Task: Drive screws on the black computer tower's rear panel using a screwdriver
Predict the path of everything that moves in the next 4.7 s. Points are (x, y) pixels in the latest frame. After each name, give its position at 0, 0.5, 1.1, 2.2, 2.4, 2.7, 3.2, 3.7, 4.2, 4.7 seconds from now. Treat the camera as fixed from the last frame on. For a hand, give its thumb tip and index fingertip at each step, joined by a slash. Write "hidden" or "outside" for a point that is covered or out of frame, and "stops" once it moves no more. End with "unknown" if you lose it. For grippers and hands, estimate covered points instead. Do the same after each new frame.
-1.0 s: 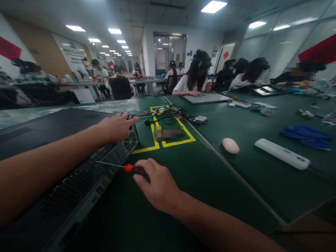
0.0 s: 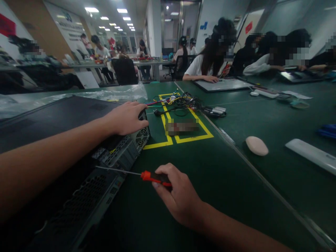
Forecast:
left hand: (148, 121)/(146, 108) (148, 125)/(147, 109) (145, 135)/(150, 109) (144, 131)/(145, 114) stops

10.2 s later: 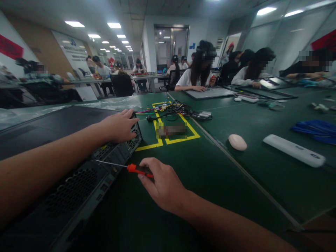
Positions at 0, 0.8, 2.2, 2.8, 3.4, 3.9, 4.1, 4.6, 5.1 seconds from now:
right hand: (139, 175)/(137, 169) (137, 177)/(136, 170) (141, 177)/(136, 170) (137, 178)/(136, 171) (134, 180)/(134, 170) (141, 177)/(136, 170) (140, 177)/(136, 171) (139, 177)/(137, 170) (137, 173)/(137, 170)

